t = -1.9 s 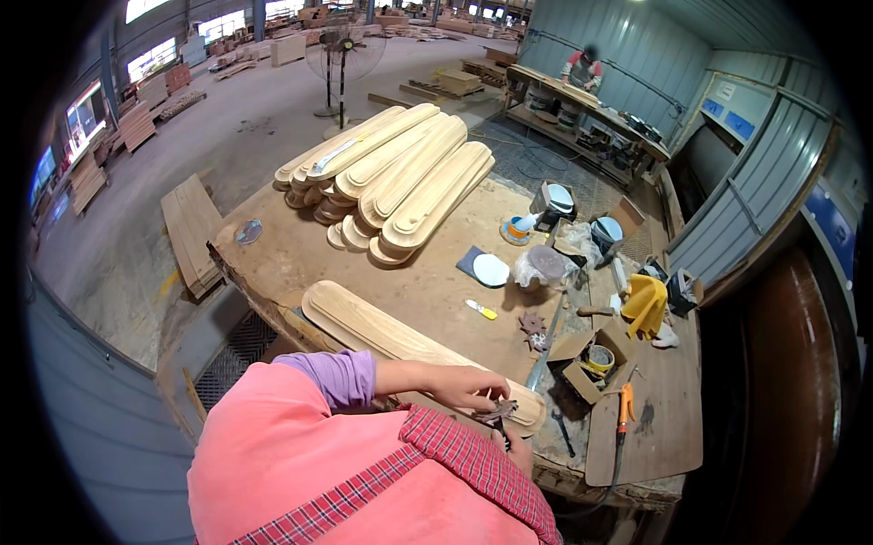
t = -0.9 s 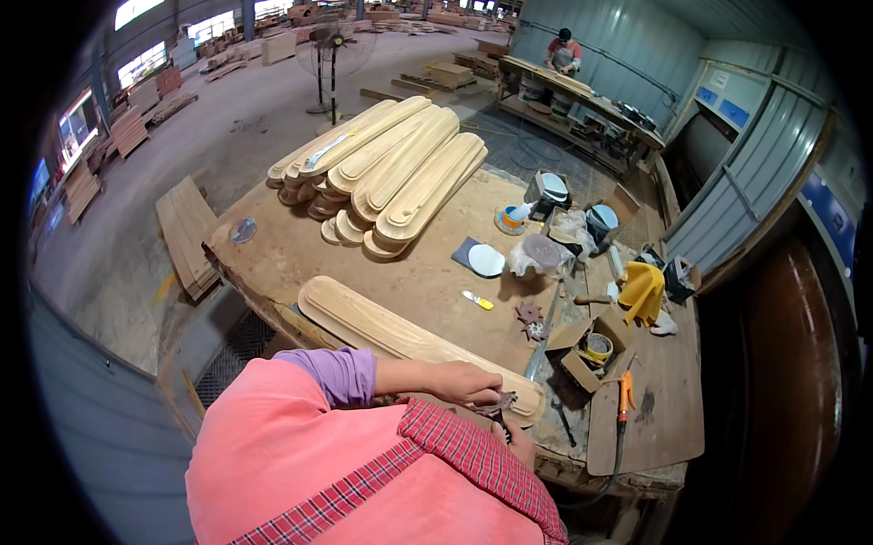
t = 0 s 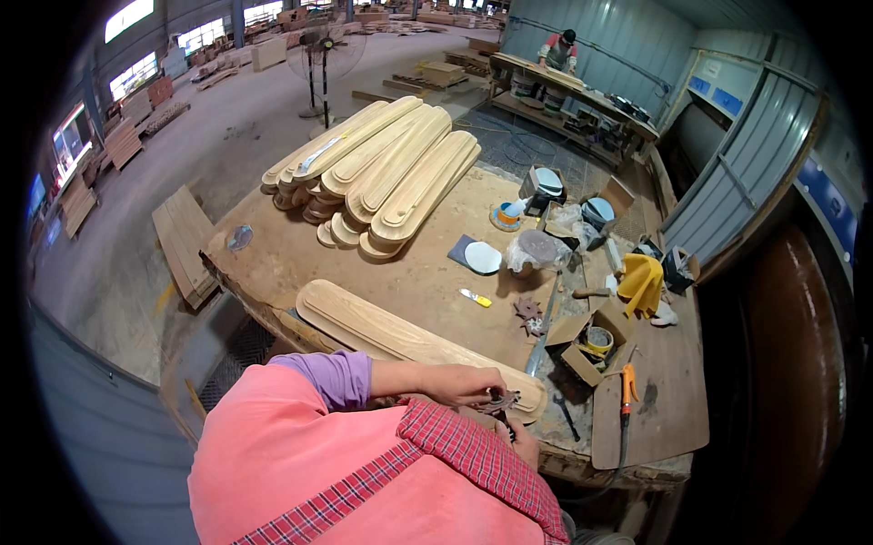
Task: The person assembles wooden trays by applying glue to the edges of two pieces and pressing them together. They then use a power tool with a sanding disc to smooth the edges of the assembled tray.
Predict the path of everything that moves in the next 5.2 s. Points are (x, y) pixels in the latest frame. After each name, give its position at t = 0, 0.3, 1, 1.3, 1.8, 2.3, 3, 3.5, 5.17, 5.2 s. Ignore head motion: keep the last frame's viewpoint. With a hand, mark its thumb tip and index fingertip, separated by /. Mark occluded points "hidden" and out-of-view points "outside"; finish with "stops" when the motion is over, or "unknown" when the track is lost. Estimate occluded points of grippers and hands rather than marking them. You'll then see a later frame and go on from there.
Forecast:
blue and black rotary power tool: (509, 428) (508, 428) (513, 428) (513, 403) (511, 404) (493, 400) (519, 496) outside (535, 384) (536, 383)
worn star-shaped sanding disc: (499, 402) (499, 403) (505, 403) (505, 377) (509, 378) (490, 362) (497, 431) (575, 542) hidden hidden
brown star-shaped sanding disc: (527, 308) (527, 308) (527, 308) (527, 308) (527, 308) (527, 308) (527, 308) (527, 308) (541, 327) (542, 332)
small metal nut: (495, 394) (497, 393) (502, 391) (489, 371) (473, 344) (461, 324) stops
left hand: (492, 403)/(503, 392) (497, 396)/(492, 388) (498, 397)/(509, 390) (507, 362)/(496, 363) (487, 333)/(486, 319) (496, 355)/(502, 357) (506, 419)/(505, 430) (570, 519)/(561, 524) (535, 321)/(539, 324) (534, 326)/(541, 326)
right hand: (498, 425)/(500, 420) (498, 424)/(499, 421) (502, 426)/(504, 422) (506, 400)/(508, 399) (503, 398)/(506, 393) (492, 396)/(492, 406) (521, 488)/(518, 491) (519, 540)/(520, 540) (532, 374)/(529, 376) (532, 373)/(529, 376)

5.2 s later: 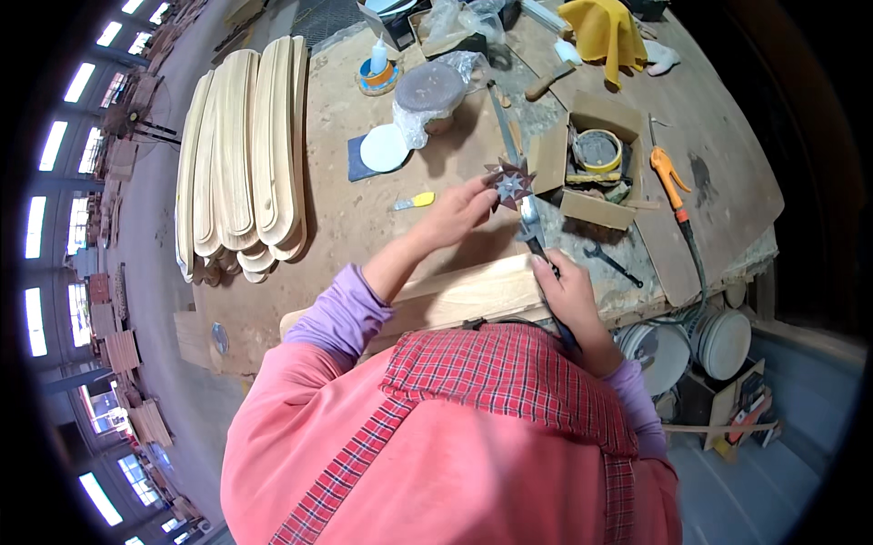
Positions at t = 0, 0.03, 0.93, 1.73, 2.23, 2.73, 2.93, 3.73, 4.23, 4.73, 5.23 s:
blue and black rotary power tool: (548, 270) (549, 269) (575, 299) (575, 312) (589, 336) (575, 349) (567, 352) (554, 341) (556, 333) (549, 336) (554, 354)
brown star-shaped sanding disc: (510, 184) (517, 190) (555, 266) (553, 256) (564, 295) (546, 310) (537, 313) (531, 306) (538, 298) (527, 302) (528, 319)
brown star-shaped sanding disc with pale back: (503, 178) (503, 178) (501, 177) (561, 250) (565, 294) (546, 311) (535, 318) (526, 312) (534, 297) (523, 303) (526, 321)
small metal nut: (420, 246) (420, 246) (420, 246) (420, 246) (420, 246) (420, 246) (420, 246) (420, 246) (426, 239) (515, 298) (520, 323)
left hand: (494, 194)/(504, 187) (497, 202)/(507, 190) (497, 187)/(478, 150) (530, 262)/(534, 252) (526, 326)/(550, 300) (517, 274)/(518, 238) (534, 285)/(528, 239) (525, 313)/(526, 299) (433, 245)/(425, 231) (505, 287)/(513, 279) (515, 331)/(519, 316)
right hand: (536, 263)/(537, 260) (535, 262)/(536, 259) (563, 291)/(564, 284) (564, 290)/(562, 288) (576, 330)/(575, 322) (562, 347)/(562, 335) (551, 349)/(552, 334) (539, 338)/(539, 323) (541, 330)/(545, 313) (535, 334)/(538, 319) (544, 355)/(547, 343)

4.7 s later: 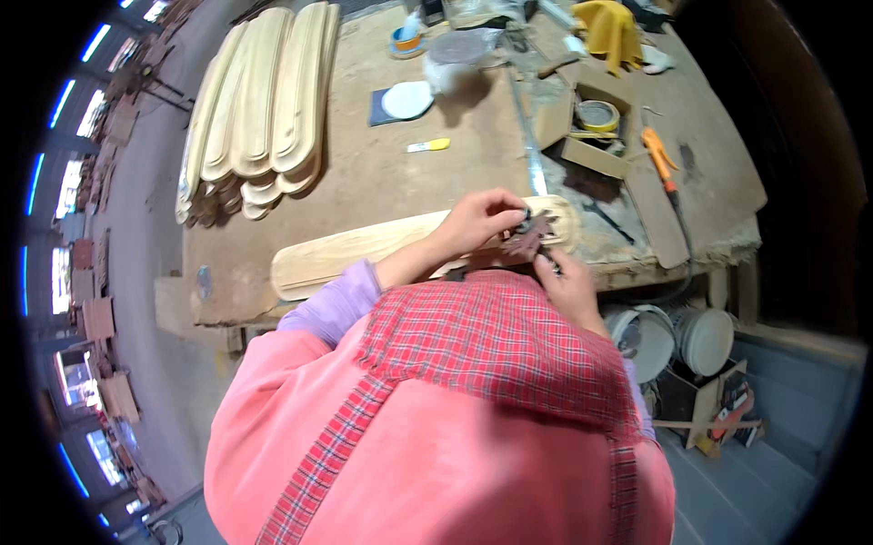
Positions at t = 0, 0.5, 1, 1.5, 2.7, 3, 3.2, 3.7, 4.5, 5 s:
blue and black rotary power tool: (552, 264) (558, 282) (564, 288) (561, 288) (549, 295) (545, 295) (547, 295) (550, 300) (546, 287) (496, 267)
brown star-shaped sanding disc: (529, 237) (534, 254) (537, 267) (536, 265) (519, 276) (515, 279) (518, 277) (521, 284) (518, 268) (452, 224)
brown star-shaped sanding disc with pale back: (527, 234) (532, 251) (534, 264) (533, 263) (516, 273) (512, 277) (515, 275) (518, 282) (515, 266) (450, 219)
small metal nut: (522, 219) (527, 239) (532, 260) (530, 259) (512, 270) (511, 269) (510, 268) (511, 285) (470, 239) (443, 210)
left hand: (513, 211)/(519, 207) (522, 249)/(526, 236) (526, 263)/(541, 249) (524, 262)/(543, 233) (505, 272)/(507, 267) (508, 275)/(506, 265) (499, 274)/(505, 265) (518, 272)/(514, 272) (516, 263)/(506, 258) (467, 255)/(464, 225)
right hand: (540, 259)/(541, 250) (548, 279)/(550, 274) (552, 286)/(548, 275) (551, 286)/(548, 274) (536, 296)/(535, 281) (533, 296)/(530, 280) (534, 297)/(532, 280) (538, 300)/(531, 280) (532, 288)/(529, 280) (473, 251)/(467, 247)

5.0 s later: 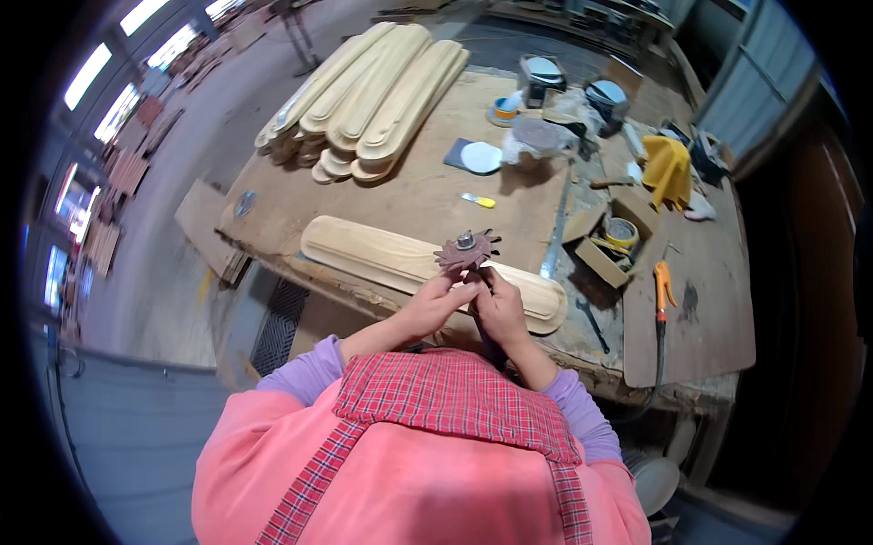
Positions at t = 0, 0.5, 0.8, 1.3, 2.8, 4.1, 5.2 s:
blue and black rotary power tool: (482, 302) (367, 292) (363, 314) (376, 315) (346, 317) (329, 302) (355, 330)
brown star-shaped sanding disc: (467, 253) (378, 259) (371, 289) (387, 296) (371, 281) (362, 266) (387, 295)
brown star-shaped sanding disc with pale back: (467, 249) (378, 256) (370, 286) (387, 293) (371, 280) (364, 264) (387, 293)
small metal nut: (465, 240) (381, 252) (371, 284) (389, 292) (375, 276) (367, 260) (392, 289)
black open-ended wrench: (593, 326) (593, 318) (589, 315) (496, 286) (373, 277) (365, 271) (375, 286)
left hand: (465, 281)/(475, 260) (391, 279)/(397, 260) (384, 299)/(388, 278) (395, 320)/(402, 287) (383, 296)/(391, 277) (373, 266)/(375, 254) (394, 319)/(408, 298)
right hand: (471, 280)/(468, 277) (598, 337)/(605, 325) (599, 334)/(606, 326) (523, 282)/(534, 297) (414, 265)/(432, 283) (400, 286)/(404, 295) (406, 281)/(429, 292)

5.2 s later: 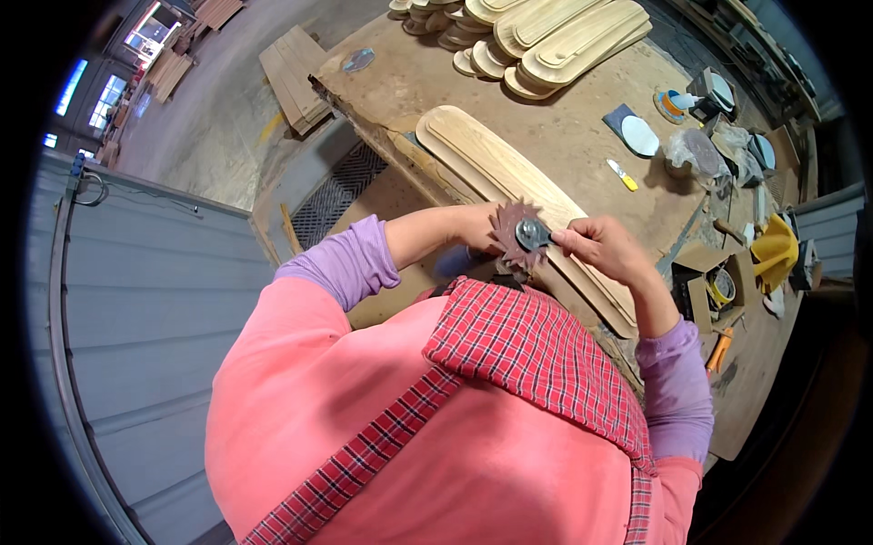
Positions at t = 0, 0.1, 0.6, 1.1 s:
blue and black rotary power tool: (467, 255) (470, 243) (457, 223) (460, 262)
brown star-shaped sanding disc: (520, 234) (516, 213) (499, 186) (511, 247)
brown star-shaped sanding disc with pale back: (521, 233) (517, 211) (500, 183) (512, 245)
small metal nut: (528, 230) (524, 213) (503, 181) (519, 242)
black open-ended wrench: (546, 236) (542, 226) (556, 216) (540, 245)
left hand: (516, 264)/(541, 248) (524, 238)/(540, 219) (508, 208)/(522, 190) (512, 272)/(532, 270)
right hand: (555, 234)/(569, 255) (554, 231)/(558, 255) (569, 218)/(569, 244) (552, 237)/(573, 249)

